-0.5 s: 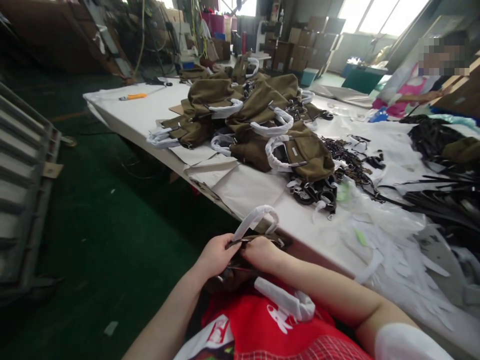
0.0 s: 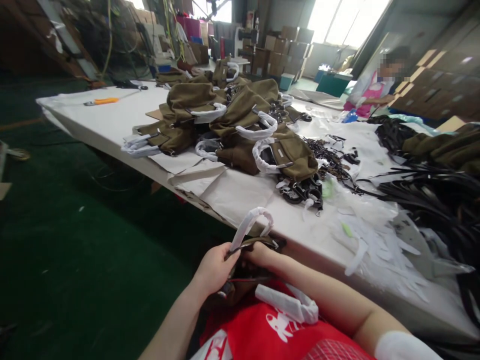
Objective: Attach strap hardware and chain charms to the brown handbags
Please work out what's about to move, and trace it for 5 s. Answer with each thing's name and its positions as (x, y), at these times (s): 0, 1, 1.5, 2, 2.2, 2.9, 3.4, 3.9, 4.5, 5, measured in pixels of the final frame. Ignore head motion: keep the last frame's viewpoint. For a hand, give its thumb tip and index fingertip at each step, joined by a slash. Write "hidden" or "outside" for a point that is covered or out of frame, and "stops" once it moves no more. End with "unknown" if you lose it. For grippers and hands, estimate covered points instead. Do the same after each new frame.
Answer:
olive-brown handbag with white-wrapped handles: (247, 265) (255, 259) (268, 275) (288, 284) (290, 272) (307, 276) (305, 275) (315, 270) stops
white paper strip: (356, 258) (356, 258) (356, 258) (356, 258) (356, 258) (359, 245) hidden hidden hidden hidden
left hand: (240, 252)/(240, 257) (234, 273)/(232, 252) unknown
right hand: (241, 255)/(237, 261) (223, 290)/(226, 286) (258, 266)/(259, 270) (289, 262)/(283, 264) (320, 272)/(315, 268) (360, 251)/(356, 254) (405, 246)/(402, 249) (399, 269)/(395, 269) (403, 269)/(399, 276) (418, 254)/(406, 260)

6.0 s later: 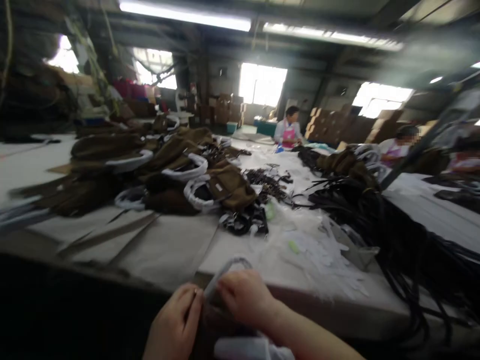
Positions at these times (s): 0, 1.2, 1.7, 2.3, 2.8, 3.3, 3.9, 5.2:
olive-brown handbag with white-wrapped handles: (217, 328) outside (224, 297) (196, 349) (182, 357) outside (185, 337) (220, 333)
coiled black shoulder strap: (236, 223) (236, 223) (236, 223) (236, 223) (236, 223) (236, 223) (236, 223) (252, 253)
left hand: (203, 298)/(208, 299) (186, 306)/(200, 316) unknown
right hand: (221, 295)/(225, 306) (214, 329)/(210, 353) (200, 328)/(197, 344) (199, 305)/(197, 323) (199, 293)/(195, 306) (192, 302)/(196, 313) (190, 298)/(186, 300) (250, 283)/(239, 302)

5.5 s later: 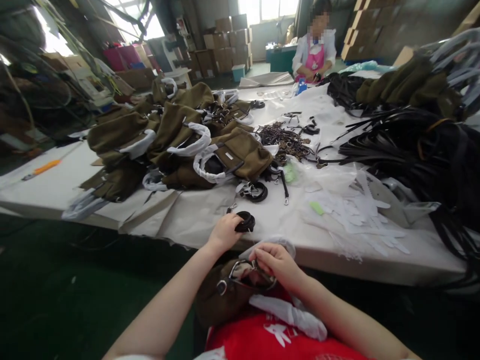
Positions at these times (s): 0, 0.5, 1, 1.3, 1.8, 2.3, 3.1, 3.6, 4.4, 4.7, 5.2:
olive-brown handbag with white-wrapped handles: (231, 288) (229, 290) (228, 286) (228, 289) (232, 286) (233, 291) (232, 286) (232, 286) (235, 286) (236, 288) (242, 281)
coiled black shoulder strap: (244, 221) (255, 216) (255, 217) (254, 218) (254, 218) (254, 219) (251, 223) stops
left hand: (243, 230)/(245, 223) (233, 224)/(238, 214) (245, 239)/(247, 233) (247, 246)/(249, 233) (246, 243)/(250, 232) (242, 243)/(254, 229) (240, 242)/(240, 244) (246, 249)/(249, 256) (248, 252)/(250, 261) (248, 252)/(249, 262) (234, 272)/(246, 256)
right hand: (254, 249)/(250, 261) (253, 242)/(253, 250) (248, 245)/(248, 257) (248, 256)/(249, 268) (245, 252)/(245, 261) (243, 254)/(242, 254) (248, 249)/(249, 246) (248, 253)/(251, 255) (249, 257)/(248, 257) (247, 257)/(247, 259) (266, 227)/(252, 224)

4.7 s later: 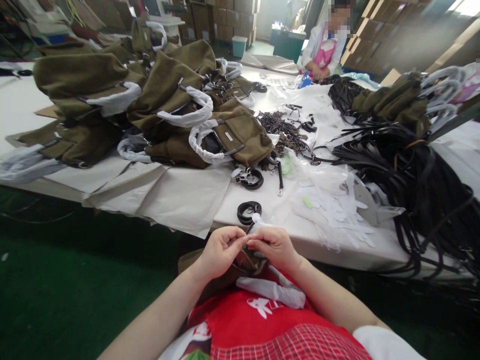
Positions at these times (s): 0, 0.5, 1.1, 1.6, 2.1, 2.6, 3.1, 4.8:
olive-brown handbag with white-wrapped handles: (234, 272) (240, 266) (231, 253) (213, 269) (204, 256) (207, 245) hidden hidden
coiled black shoulder strap: (249, 213) (248, 213) (229, 230) (212, 250) hidden hidden hidden hidden
left hand: (249, 238)/(248, 247) (232, 256)/(245, 241) (214, 273)/(217, 263) (199, 289)/(204, 292) (183, 269)/(187, 268) (172, 228)/(175, 227) unknown
right hand: (248, 243)/(245, 244) (264, 216)/(250, 210) (232, 225)/(234, 227) (224, 256)/(217, 255) unknown

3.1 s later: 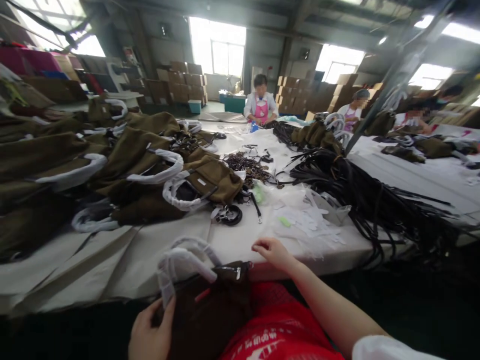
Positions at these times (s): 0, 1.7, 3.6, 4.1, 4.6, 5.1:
olive-brown handbag with white-wrapped handles: hidden hidden hidden (188, 324) (175, 336) (175, 336)
leopard-print chain charm: hidden hidden (245, 175) (246, 255) (241, 272) (226, 312)
right hand: (254, 248)/(251, 252) (282, 209)/(279, 210) (250, 170)/(250, 174) (264, 236)/(258, 239) (260, 234)/(261, 232) (241, 283)/(239, 283)

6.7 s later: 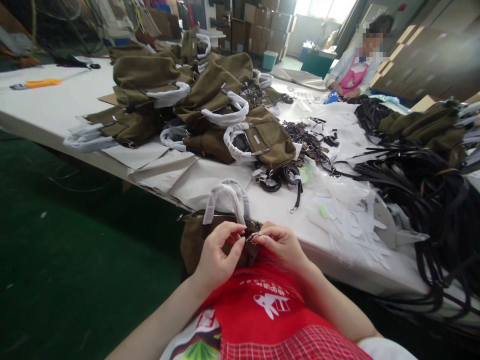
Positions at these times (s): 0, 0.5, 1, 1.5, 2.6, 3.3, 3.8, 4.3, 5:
olive-brown handbag with white-wrapped handles: (210, 238) (210, 238) (221, 243) (222, 243) (218, 241) (222, 240) (224, 237) (228, 237) (242, 236)
leopard-print chain charm: (251, 247) (267, 266) (260, 254) (257, 250) (254, 264) (253, 253) (251, 246) (257, 244) hidden
left hand: (246, 240)/(250, 233) (253, 244)/(253, 254) (251, 226)/(244, 224) (251, 216)/(244, 218) (244, 223)/(240, 227) (238, 226)/(234, 228) (240, 223)/(237, 225) (202, 224)/(188, 216) (224, 223)/(223, 220)
right hand: (255, 238)/(254, 244) (256, 246)/(257, 259) (251, 238)/(254, 249) (250, 232)/(253, 241) (248, 236)/(248, 240) (251, 232)/(249, 243) (253, 229)/(248, 240) (266, 236)/(260, 235) (280, 233)/(281, 217)

